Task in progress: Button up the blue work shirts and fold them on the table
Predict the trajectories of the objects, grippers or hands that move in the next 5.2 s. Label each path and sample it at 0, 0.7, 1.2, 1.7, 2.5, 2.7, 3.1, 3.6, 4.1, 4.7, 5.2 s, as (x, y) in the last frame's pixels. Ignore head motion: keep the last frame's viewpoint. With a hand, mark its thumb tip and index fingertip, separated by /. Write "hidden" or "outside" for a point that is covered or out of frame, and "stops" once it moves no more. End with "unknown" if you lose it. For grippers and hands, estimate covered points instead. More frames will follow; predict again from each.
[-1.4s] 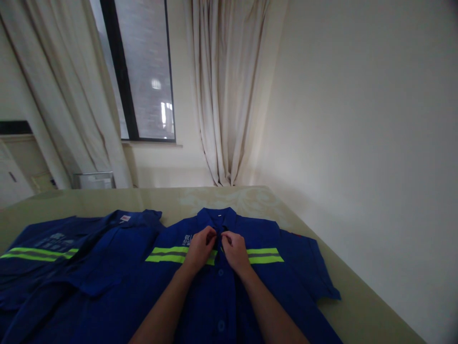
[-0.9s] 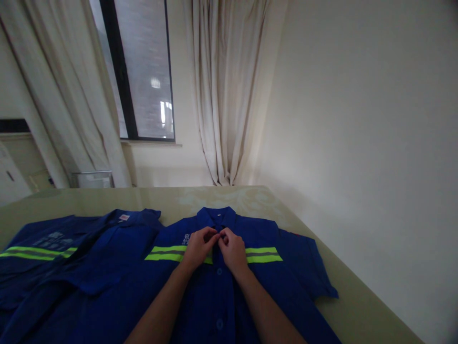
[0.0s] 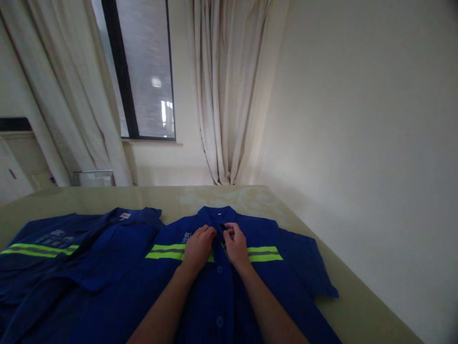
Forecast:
blue work shirt with reflective stripes: (223, 290) (216, 285) (209, 280) (215, 280) (216, 310) (213, 297) (214, 279) (211, 270) stops
left hand: (212, 234)/(215, 236) (205, 225)/(212, 218) (233, 315)/(227, 275) (215, 258)/(222, 248) (127, 240)/(117, 230) (117, 235)/(100, 227) (169, 219)/(169, 208) (184, 240)/(177, 224) (168, 212)/(164, 210) (170, 199)/(169, 200) (171, 194)/(171, 191)
right hand: (226, 231)/(223, 229) (216, 239)/(215, 225) (218, 218)/(216, 213) outside/(210, 314) outside/(221, 312) (208, 272)/(213, 248) (207, 271)/(209, 248) (212, 268)/(211, 252) stops

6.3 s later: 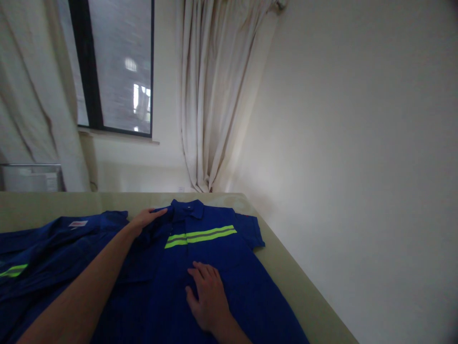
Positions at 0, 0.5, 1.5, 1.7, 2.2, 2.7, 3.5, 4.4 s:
blue work shirt with reflective stripes: (186, 285) (187, 286) (187, 297) (187, 297) (190, 293) (188, 293) (186, 293) (187, 277)
left hand: (167, 215)/(163, 215) (150, 211)/(155, 201) (147, 291)/(150, 268) (144, 289)/(147, 268) (143, 284)/(147, 266) (140, 288)/(146, 269) (140, 290)/(147, 271) (147, 267)/(154, 257)
right hand: (188, 288)/(187, 271) (188, 288)/(187, 271) (189, 283)/(188, 270) (203, 270)/(202, 257) (253, 249)/(257, 239) unknown

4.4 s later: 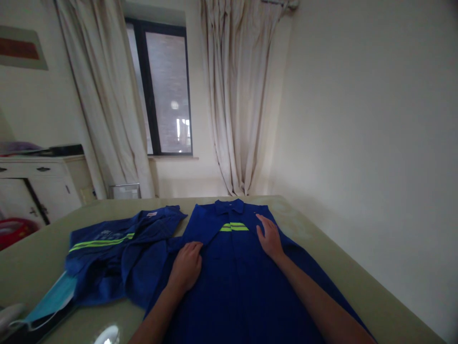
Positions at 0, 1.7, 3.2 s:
blue work shirt with reflective stripes: (233, 270) (245, 308) (271, 317)
right hand: (259, 227)/(256, 216) (436, 331)/(417, 313) unknown

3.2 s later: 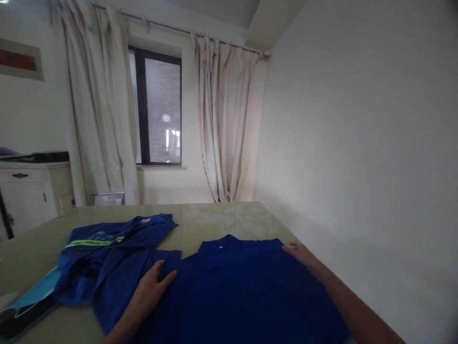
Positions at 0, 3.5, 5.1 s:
blue work shirt with reflective stripes: (240, 291) (259, 225) (259, 225)
blue work shirt with reflective stripes: (113, 263) (227, 292) (218, 298)
light blue face mask: (34, 291) hidden (65, 267)

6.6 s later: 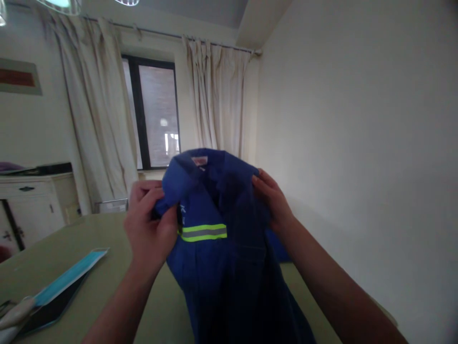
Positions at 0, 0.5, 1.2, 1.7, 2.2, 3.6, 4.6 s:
blue work shirt with reflective stripes: (229, 263) (219, 239) (217, 273) (213, 273) hidden (217, 265) (209, 262)
right hand: (249, 179)/(247, 176) (244, 159)/(245, 152) (273, 277)/(271, 256) (277, 315)/(262, 294) unknown

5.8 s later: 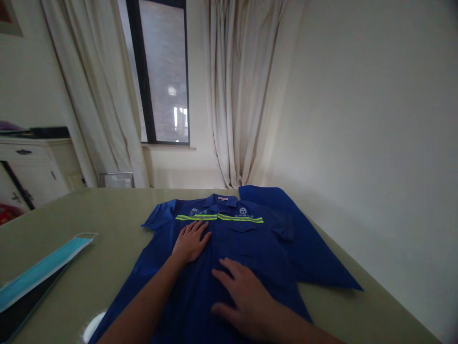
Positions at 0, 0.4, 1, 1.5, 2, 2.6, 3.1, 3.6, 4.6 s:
blue work shirt with reflective stripes: (213, 260) (212, 262) (198, 276) (198, 263) (201, 258) (199, 257) (200, 260) (200, 262) (202, 264)
left hand: (210, 233)/(208, 223) (204, 235)/(207, 235) (162, 269)/(168, 250) (214, 262)/(206, 239) (203, 250)/(204, 253) (186, 304)/(191, 297) (195, 300)/(201, 293) (201, 304)/(209, 299) (201, 303)/(206, 300)
right hand: (213, 306)/(211, 268) (211, 333)/(207, 283) (269, 259)/(266, 243) (321, 262)/(305, 251) (314, 262)/(307, 251) (200, 303)/(208, 309) (224, 274)/(231, 291) (213, 298)/(214, 299) (217, 309)/(208, 303)

